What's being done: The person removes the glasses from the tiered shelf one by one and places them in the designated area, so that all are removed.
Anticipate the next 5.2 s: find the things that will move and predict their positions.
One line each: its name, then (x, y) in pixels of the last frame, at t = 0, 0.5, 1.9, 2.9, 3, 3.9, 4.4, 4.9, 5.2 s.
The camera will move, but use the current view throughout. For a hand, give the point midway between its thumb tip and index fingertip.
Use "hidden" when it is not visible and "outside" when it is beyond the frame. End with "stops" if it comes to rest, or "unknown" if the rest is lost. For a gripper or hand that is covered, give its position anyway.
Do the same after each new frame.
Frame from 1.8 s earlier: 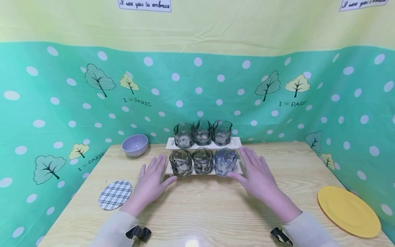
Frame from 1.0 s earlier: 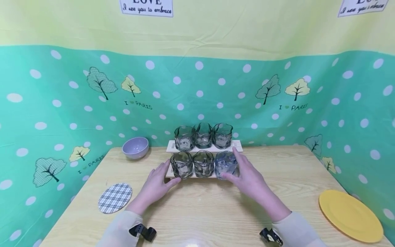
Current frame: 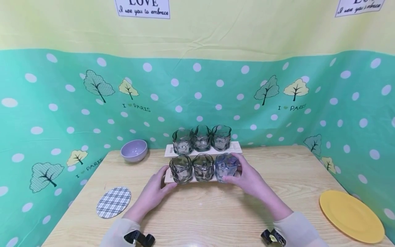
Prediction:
blue-tinted glass tumbler: (226, 167) (226, 167) (245, 158) (258, 149) (257, 150) (254, 156) stops
right hand: (226, 166) (225, 166) (244, 156) (258, 148) (258, 149) (255, 156) (256, 156) (256, 155) (257, 152)

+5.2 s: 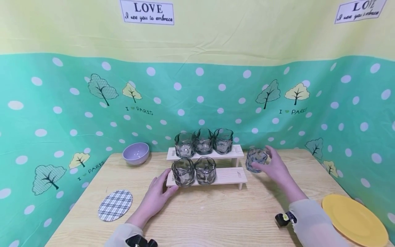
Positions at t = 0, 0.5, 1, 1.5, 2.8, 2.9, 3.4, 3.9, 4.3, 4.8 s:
right hand: (259, 155) (255, 150) (241, 151) (225, 156) (206, 169) stops

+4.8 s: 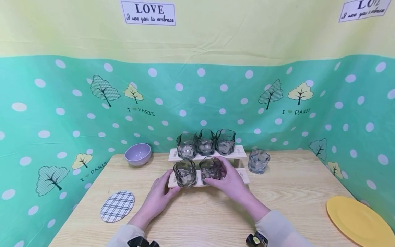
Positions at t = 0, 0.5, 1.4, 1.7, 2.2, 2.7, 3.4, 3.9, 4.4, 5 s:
smoky gray glass tumbler: (210, 170) (217, 168) (251, 164) (262, 162) (279, 157) (283, 155) (282, 159) (281, 162) stops
right hand: (208, 169) (215, 165) (248, 162) (261, 160) (278, 153) (284, 153) (283, 156) (282, 159) stops

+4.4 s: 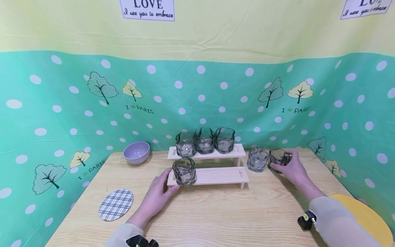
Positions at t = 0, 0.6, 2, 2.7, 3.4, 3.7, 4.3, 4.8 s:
right hand: (280, 159) (279, 159) (274, 148) (245, 150) (212, 160) (201, 163) (187, 168) (183, 169)

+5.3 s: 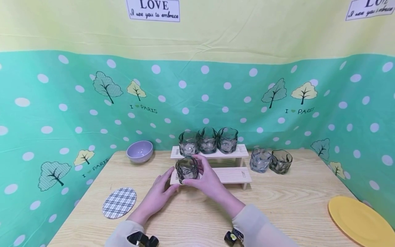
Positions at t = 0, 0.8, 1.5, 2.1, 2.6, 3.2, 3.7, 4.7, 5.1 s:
smoky gray glass tumbler: (187, 170) (188, 170) (191, 170) (206, 169) (225, 168) (252, 163) (274, 159) (306, 154) (310, 155)
right hand: (185, 169) (185, 170) (188, 169) (203, 168) (223, 167) (251, 161) (274, 155) (308, 149) (315, 150)

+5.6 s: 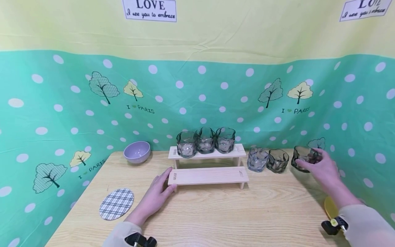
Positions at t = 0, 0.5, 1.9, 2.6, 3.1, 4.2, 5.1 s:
smoky gray glass tumbler: (304, 158) (301, 162) (299, 163) stops
right hand: (308, 154) (305, 158) (304, 159) (305, 145) (280, 136) (237, 133) (229, 136)

